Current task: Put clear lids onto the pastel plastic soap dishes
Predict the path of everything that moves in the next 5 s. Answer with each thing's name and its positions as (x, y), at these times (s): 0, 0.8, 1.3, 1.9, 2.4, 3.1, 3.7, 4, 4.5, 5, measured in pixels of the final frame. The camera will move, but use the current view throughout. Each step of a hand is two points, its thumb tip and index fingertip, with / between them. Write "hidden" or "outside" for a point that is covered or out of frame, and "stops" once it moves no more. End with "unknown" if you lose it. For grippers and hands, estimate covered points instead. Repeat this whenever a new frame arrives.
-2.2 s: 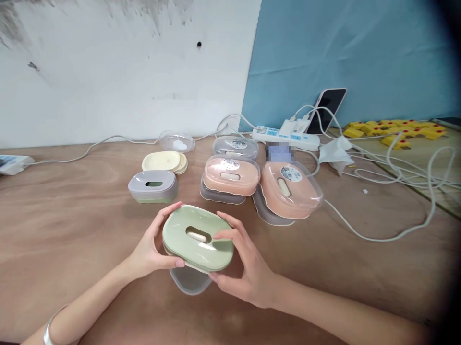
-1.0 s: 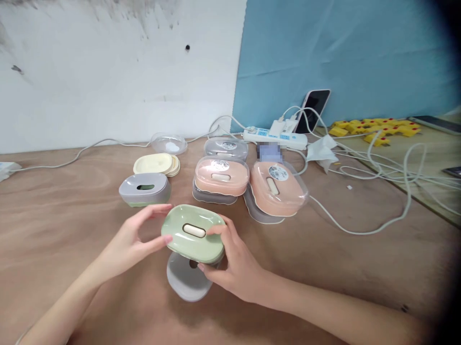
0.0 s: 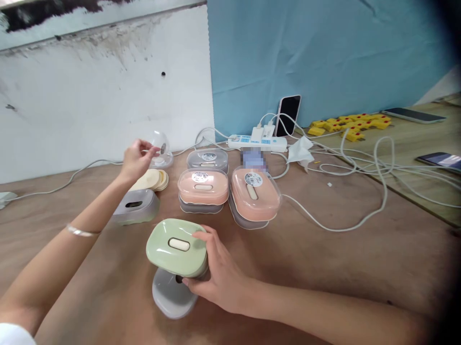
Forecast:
green soap dish with cream insert: (178, 247) (176, 249) (177, 250) (181, 248) (185, 248) (182, 250) (198, 219) stops
clear lid with sticker: (158, 147) (169, 274) (172, 254) (174, 248) (179, 246) (177, 247) (200, 209) stops
cream soap dish insert: (147, 180) (147, 180) (147, 180) (147, 180) (147, 180) (147, 180) (147, 180) (146, 178) (141, 160) (138, 247)
left hand: (156, 147)/(155, 148) (144, 242)/(146, 243) (140, 235)/(141, 233) (161, 234)/(174, 219) (172, 229)/(180, 217) (171, 226)/(180, 210) (145, 173)/(145, 167) (154, 185)/(149, 168) (152, 169)/(139, 148) (146, 249)/(140, 229)
right hand: (189, 283)/(192, 238) (182, 286)/(200, 219) (184, 283)/(199, 220) (185, 280)/(202, 218) (185, 281)/(201, 218) (184, 286)/(189, 236) (211, 239)/(214, 216) (213, 239)/(215, 212) (216, 236)/(216, 210) (217, 237)/(211, 218)

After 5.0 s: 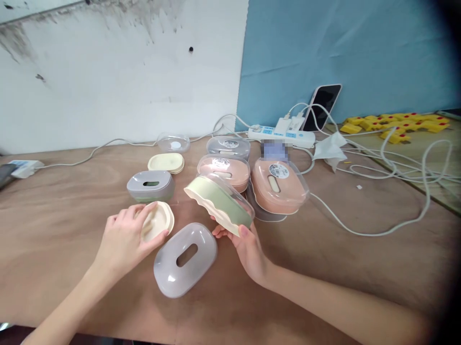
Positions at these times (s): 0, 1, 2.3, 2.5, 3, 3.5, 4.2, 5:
green soap dish with cream insert: (219, 205) (217, 205) (209, 224) (207, 224) (206, 224) (188, 310) (183, 308) (180, 307)
clear lid with sticker: (225, 195) (223, 195) (214, 209) (212, 209) (210, 210) (191, 312) (186, 311) (183, 310)
gray-lavender soap dish: (186, 259) (147, 231) (200, 226) (200, 226) (200, 226) (200, 226) (200, 226) (218, 238)
cream soap dish insert: (157, 221) (149, 234) hidden hidden hidden (200, 224) (200, 224) hidden
clear lid with sticker: (173, 142) (173, 142) (173, 142) (177, 138) (172, 138) (202, 162) (203, 217) (216, 234)
left hand: (164, 225)/(158, 206) (148, 248)/(153, 226) (172, 153)/(171, 145) (169, 152)/(166, 149) (166, 147)/(164, 144) (163, 158)/(170, 154) (203, 195)/(205, 203) (212, 257)/(226, 219)
right hand: (239, 222)/(229, 204) (236, 223)/(230, 204) (231, 254)/(234, 206) (230, 257)/(233, 207) (228, 259)/(232, 207) outside/(198, 332) outside/(192, 326) outside/(188, 296)

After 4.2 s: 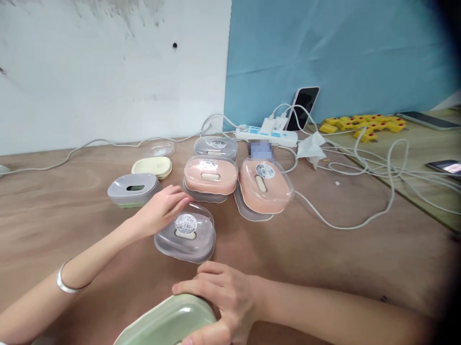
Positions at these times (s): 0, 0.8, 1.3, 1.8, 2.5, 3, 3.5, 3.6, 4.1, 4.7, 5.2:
green soap dish with cream insert: (169, 324) (167, 323) (166, 289) (204, 250) (199, 244) (205, 264) (209, 214) stops
clear lid with sticker: (173, 328) (170, 326) (165, 286) (210, 243) (201, 237) (203, 261) (207, 208) stops
gray-lavender soap dish: (185, 238) (205, 245) hidden hidden (194, 286) hidden hidden hidden (185, 233) stops
clear lid with sticker: (186, 228) (204, 240) hidden hidden hidden hidden hidden hidden hidden hidden hidden
left hand: (189, 200)/(193, 207) (200, 264)/(214, 223) unknown
right hand: outside outside/(174, 312) (192, 323)/(201, 257) (218, 305)/(237, 225) (213, 286)/(229, 222) (216, 301)/(221, 242) (214, 292)/(198, 310) (210, 316)/(191, 316) (195, 280)/(185, 249) (198, 279)/(185, 249) (200, 278)/(184, 249)

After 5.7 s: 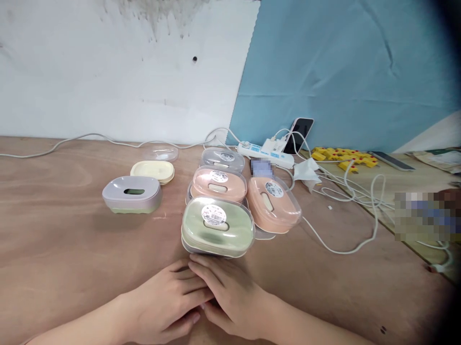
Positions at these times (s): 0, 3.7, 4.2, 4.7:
gray-lavender soap dish: (132, 193) (161, 168) (163, 182) (162, 185)
left hand: (199, 319)/(216, 305) (160, 177)/(164, 174) (157, 197)/(162, 192) (151, 202)/(160, 187)

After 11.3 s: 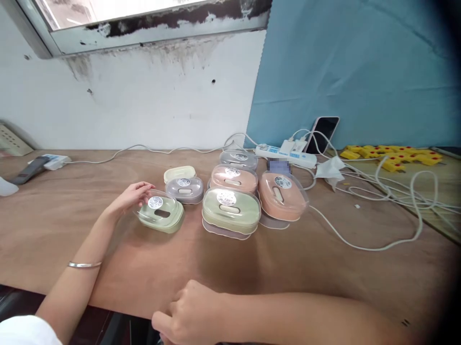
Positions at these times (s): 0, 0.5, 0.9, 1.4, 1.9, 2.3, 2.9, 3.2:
clear lid with sticker: (158, 207) (161, 210) (161, 210) (163, 211) (165, 213) (165, 214) (163, 215) (160, 217)
left hand: (156, 187)/(155, 189) (158, 188)/(159, 190) (164, 194)/(165, 194) (166, 198)/(166, 197) (167, 199)/(168, 197) (169, 200)/(171, 199) (145, 232)/(165, 195) (143, 231)/(163, 200)

